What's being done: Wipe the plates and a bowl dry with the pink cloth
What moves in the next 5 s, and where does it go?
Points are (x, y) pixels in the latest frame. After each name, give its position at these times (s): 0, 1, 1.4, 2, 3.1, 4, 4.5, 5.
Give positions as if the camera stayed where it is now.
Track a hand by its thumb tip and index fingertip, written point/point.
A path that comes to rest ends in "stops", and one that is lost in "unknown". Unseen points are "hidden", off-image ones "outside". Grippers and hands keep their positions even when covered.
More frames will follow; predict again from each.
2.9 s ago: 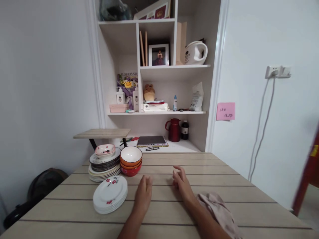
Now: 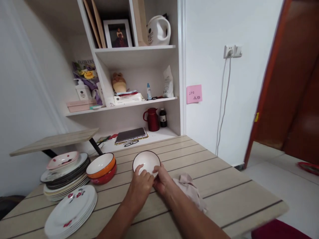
orange bowl with white inside: (147, 164) (168, 150) (160, 155) (146, 163) (143, 168) (135, 173) (149, 168) (141, 168)
pink cloth: (190, 191) (190, 198) (141, 168) (145, 169) (143, 173) (131, 187) (153, 174) (142, 174)
left hand: (152, 179)/(153, 182) (190, 210)/(193, 194) (136, 174)/(134, 168) (139, 175)/(138, 166) (148, 188)/(149, 168) (144, 184)/(149, 174) (153, 183)/(160, 176) (147, 180)/(151, 172)
right hand: (152, 172)/(154, 162) (174, 154)/(172, 147) unknown

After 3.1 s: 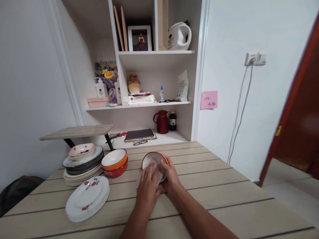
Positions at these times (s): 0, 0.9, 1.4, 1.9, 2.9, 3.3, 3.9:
orange bowl with white inside: (155, 167) (147, 170) (161, 167) (154, 166) (152, 163) (160, 167) (150, 165)
pink cloth: (152, 172) (140, 183) (163, 174) (151, 173) (154, 171) (162, 174) (154, 172)
left hand: (157, 188)/(160, 167) (154, 182)/(160, 173) (163, 183)/(170, 176) (158, 179)/(162, 171) (154, 178)/(160, 170) (162, 181)/(169, 173) (154, 179)/(160, 168)
right hand: (161, 160)/(162, 155) (155, 170)/(156, 156) (166, 163)/(163, 156) (160, 169)/(159, 157) (159, 167)/(163, 153) (165, 161)/(162, 155) (157, 166)/(156, 158)

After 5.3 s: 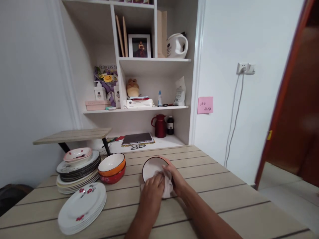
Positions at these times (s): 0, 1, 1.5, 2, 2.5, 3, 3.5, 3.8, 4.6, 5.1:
orange bowl with white inside: (156, 171) (158, 170) (151, 169) (162, 174) (152, 173) (159, 176) (153, 173) (161, 175) (162, 174) (157, 170)
pink cloth: (165, 184) (165, 182) (159, 180) (165, 185) (163, 187) (166, 190) (164, 186) (168, 190) (169, 187) (164, 183)
left hand: (158, 188)/(164, 178) (155, 186)/(164, 178) (152, 185)/(160, 176) (161, 186)/(166, 183) (155, 186)/(161, 179) (159, 187)/(164, 186) (160, 186)/(166, 180) (163, 187)/(168, 184) (165, 186)/(170, 182) (157, 185)/(163, 178)
right hand: (163, 167)/(159, 158) (164, 168)/(159, 158) (161, 170)/(159, 159) (167, 171)/(163, 161) (159, 172)/(157, 161) (165, 172)/(162, 157) (161, 170)/(157, 160) (168, 174)/(162, 162) (169, 168)/(163, 159) (163, 174)/(163, 155)

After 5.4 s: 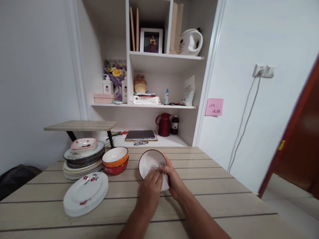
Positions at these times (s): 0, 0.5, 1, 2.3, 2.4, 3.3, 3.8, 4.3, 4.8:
orange bowl with white inside: (154, 166) (163, 169) (157, 169) (159, 168) (165, 169) (156, 167) (164, 172) (158, 166) (161, 167)
pink cloth: (163, 180) (166, 181) (168, 182) (169, 181) (169, 183) (166, 180) (166, 183) (165, 178) (171, 182)
left hand: (157, 180)/(163, 171) (160, 181)/(165, 176) (163, 182)/(169, 176) (162, 181)/(167, 175) (165, 182)/(170, 178) (161, 180)/(166, 172) (162, 183)/(167, 180) (157, 181)/(163, 173) (167, 189)/(170, 175)
right hand: (160, 168)/(159, 155) (169, 169)/(166, 154) (166, 166)/(163, 156) (166, 166)/(163, 155) (170, 165)/(166, 155) (164, 165)/(161, 155) (171, 164)/(168, 152) (165, 165)/(166, 152) (169, 165)/(166, 152)

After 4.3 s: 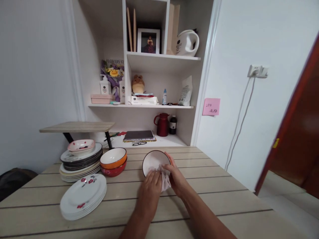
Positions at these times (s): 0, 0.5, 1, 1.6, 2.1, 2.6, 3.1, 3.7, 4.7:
orange bowl with white inside: (157, 167) (160, 167) (161, 168) (144, 170) (165, 174) (153, 168) (162, 170) (153, 167) (151, 167)
pink cloth: (163, 178) (169, 182) (164, 179) (151, 178) (167, 186) (161, 181) (169, 183) (163, 179) (158, 176)
left hand: (156, 181)/(162, 173) (166, 189)/(169, 175) (158, 182)/(165, 172) (151, 182)/(157, 170) (166, 186)/(171, 182) (155, 182)/(161, 174) (164, 185)/(171, 179) (157, 182)/(163, 173) (154, 181)/(160, 171)
right hand: (164, 165)/(164, 152) (167, 165)/(165, 152) (168, 165)/(166, 153) (154, 172)/(157, 155) (170, 167)/(164, 158) (158, 170)/(163, 154) (168, 168)/(163, 157) (168, 167)/(164, 151) (163, 168)/(161, 154)

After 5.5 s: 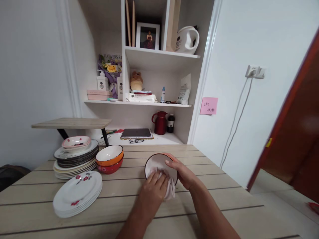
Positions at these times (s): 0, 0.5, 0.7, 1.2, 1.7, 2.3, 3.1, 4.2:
orange bowl with white inside: (161, 171) (156, 168) (144, 165) (148, 167) (162, 172) (147, 166) (159, 172) (150, 166)
pink cloth: (167, 184) (162, 180) (153, 175) (160, 179) (167, 183) (155, 176) (163, 183) (157, 177)
left hand: (163, 185)/(169, 179) (157, 182)/(164, 175) (149, 179)/(154, 170) (152, 181)/(158, 172) (163, 185)/(169, 181) (150, 178)/(156, 171) (160, 183)/(166, 180) (152, 179)/(158, 172)
right hand: (166, 163)/(161, 155) (167, 158)/(159, 152) (159, 163)/(153, 154) (157, 166)/(154, 155) (168, 167)/(161, 158) (157, 167)/(155, 153) (165, 167)/(159, 157) (157, 167)/(157, 152)

